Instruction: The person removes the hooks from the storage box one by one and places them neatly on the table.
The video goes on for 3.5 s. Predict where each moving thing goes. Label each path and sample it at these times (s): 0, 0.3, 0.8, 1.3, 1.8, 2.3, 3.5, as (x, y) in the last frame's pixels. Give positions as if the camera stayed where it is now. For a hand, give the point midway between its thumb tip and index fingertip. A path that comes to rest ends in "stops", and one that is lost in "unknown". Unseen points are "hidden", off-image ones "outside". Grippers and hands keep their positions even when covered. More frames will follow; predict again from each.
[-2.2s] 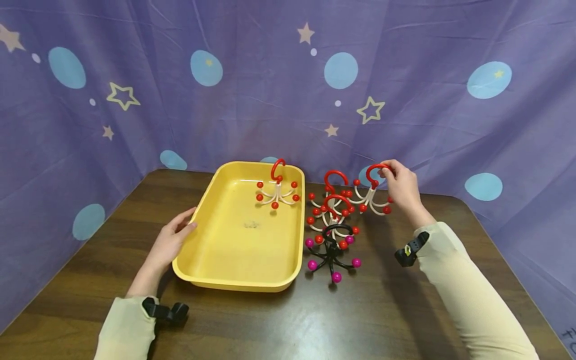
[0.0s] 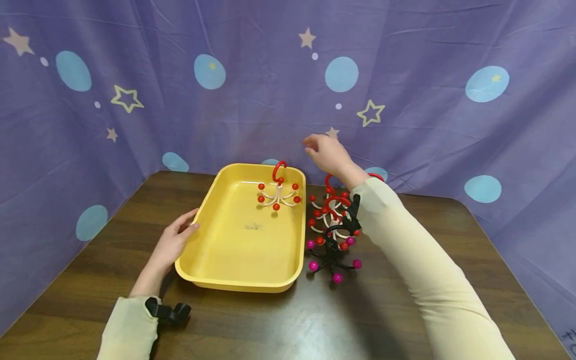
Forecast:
white multi-prong hanger with red hook and ball tips: (279, 191) (279, 191) (279, 191) (278, 192) (278, 194) (277, 198) (313, 171)
right hand: (297, 147) (282, 153) (268, 166) (268, 174) (266, 182) (263, 179) (308, 135)

